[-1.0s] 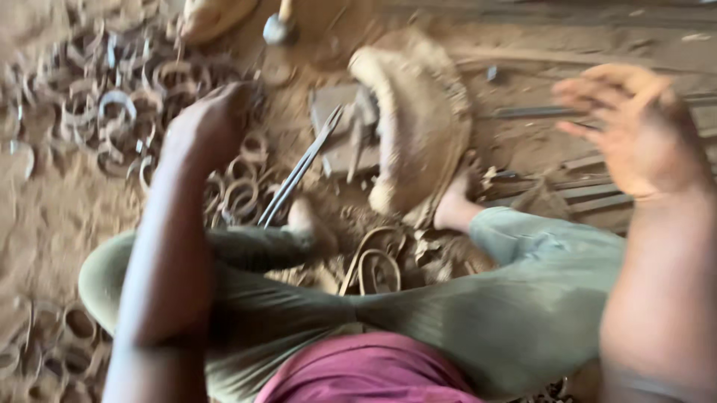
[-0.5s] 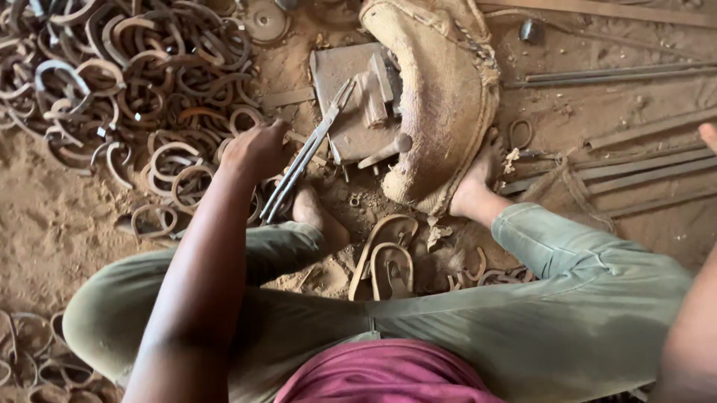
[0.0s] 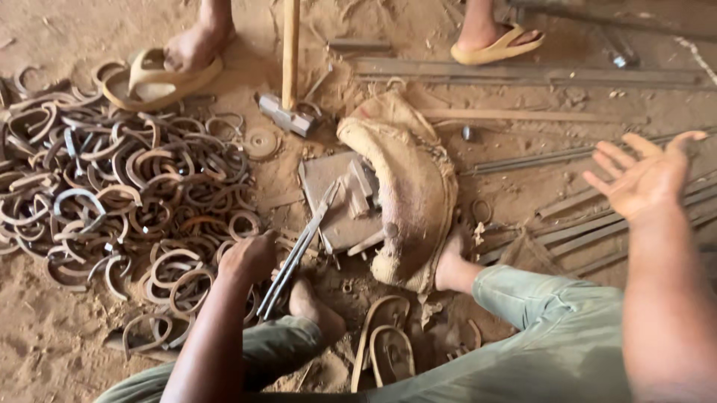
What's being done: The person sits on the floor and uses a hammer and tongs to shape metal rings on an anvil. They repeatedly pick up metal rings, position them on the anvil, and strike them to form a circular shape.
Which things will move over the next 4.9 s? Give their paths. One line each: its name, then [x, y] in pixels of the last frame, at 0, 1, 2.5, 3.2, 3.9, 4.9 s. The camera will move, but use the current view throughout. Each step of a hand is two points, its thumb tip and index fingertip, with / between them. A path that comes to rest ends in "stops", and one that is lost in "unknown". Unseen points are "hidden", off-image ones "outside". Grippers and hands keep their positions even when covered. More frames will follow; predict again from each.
long metal tongs: [298, 251] [314, 236] [294, 259] [310, 227] [336, 212] [332, 225]
rusty metal ring: [307, 113] hidden [317, 185] [404, 187] [398, 181] [362, 196]
left hand: [275, 244]/[276, 239] [302, 265]/[298, 248] [303, 194]/[301, 190] [300, 262]/[289, 255] [308, 257]/[309, 230] [314, 262]/[307, 257]
right hand: [701, 134]/[627, 137] [340, 105]/[313, 93] [313, 178]/[303, 173] [417, 171]/[414, 169] [413, 154]/[407, 160] [385, 214]/[389, 189]

